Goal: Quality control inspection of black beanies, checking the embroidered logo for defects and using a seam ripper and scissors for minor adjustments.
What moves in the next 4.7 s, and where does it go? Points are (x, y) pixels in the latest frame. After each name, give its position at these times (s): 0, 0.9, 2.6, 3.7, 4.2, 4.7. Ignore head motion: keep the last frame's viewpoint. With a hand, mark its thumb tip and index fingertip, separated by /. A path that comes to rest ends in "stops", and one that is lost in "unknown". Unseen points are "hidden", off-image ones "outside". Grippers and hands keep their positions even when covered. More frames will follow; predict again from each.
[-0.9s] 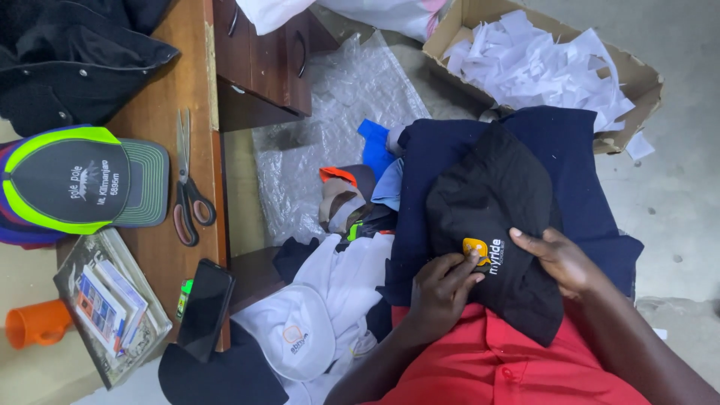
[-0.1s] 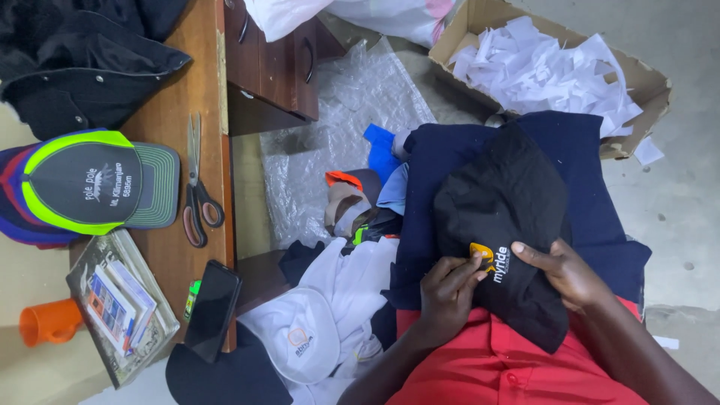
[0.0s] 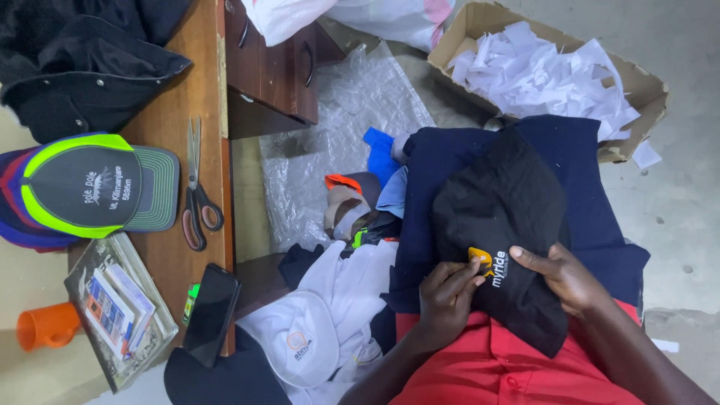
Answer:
black cap with orange myride logo: (503, 236) (508, 231) (517, 231) (585, 234) (580, 224) (580, 222)
green lighter: (190, 304) (190, 304) (169, 309) (491, 259) (492, 275) (491, 279)
left hand: (480, 276)/(478, 259) (486, 279)/(484, 262) (177, 307)/(188, 301) (497, 262)/(507, 250) (483, 259)/(496, 284) (484, 257)/(491, 287)
right hand: (510, 250)/(543, 265) (513, 255)/(512, 259) (550, 235)/(540, 213) (586, 253)/(577, 219) (560, 260)/(568, 228) (556, 265)/(564, 268)

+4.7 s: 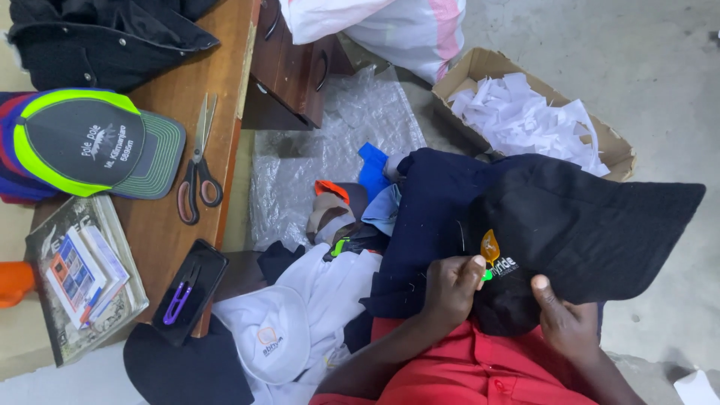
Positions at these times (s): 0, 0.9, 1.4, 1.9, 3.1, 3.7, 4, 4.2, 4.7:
black cap with orange myride logo: (562, 240) (560, 245) (555, 243) (550, 244) (546, 243) (545, 244) (540, 245) stops
green lighter: (486, 273) (479, 277) hidden hidden hidden hidden (467, 252) hidden hidden
left hand: (478, 257)/(479, 288) (478, 257)/(477, 289) (479, 256)/(471, 287) (480, 255)/(480, 276) (485, 256)/(472, 278) (482, 250)/(469, 276) (460, 238)/(453, 263) (463, 239)/(457, 263) (458, 241)/(450, 265)
right hand: (538, 276)/(544, 280) (542, 273)/(564, 246) (532, 273)/(543, 252) (531, 276)/(540, 254) (531, 281)/(552, 291) (533, 279)/(542, 253) (545, 274)/(552, 252) (545, 273)/(548, 248) (546, 274)/(551, 253)

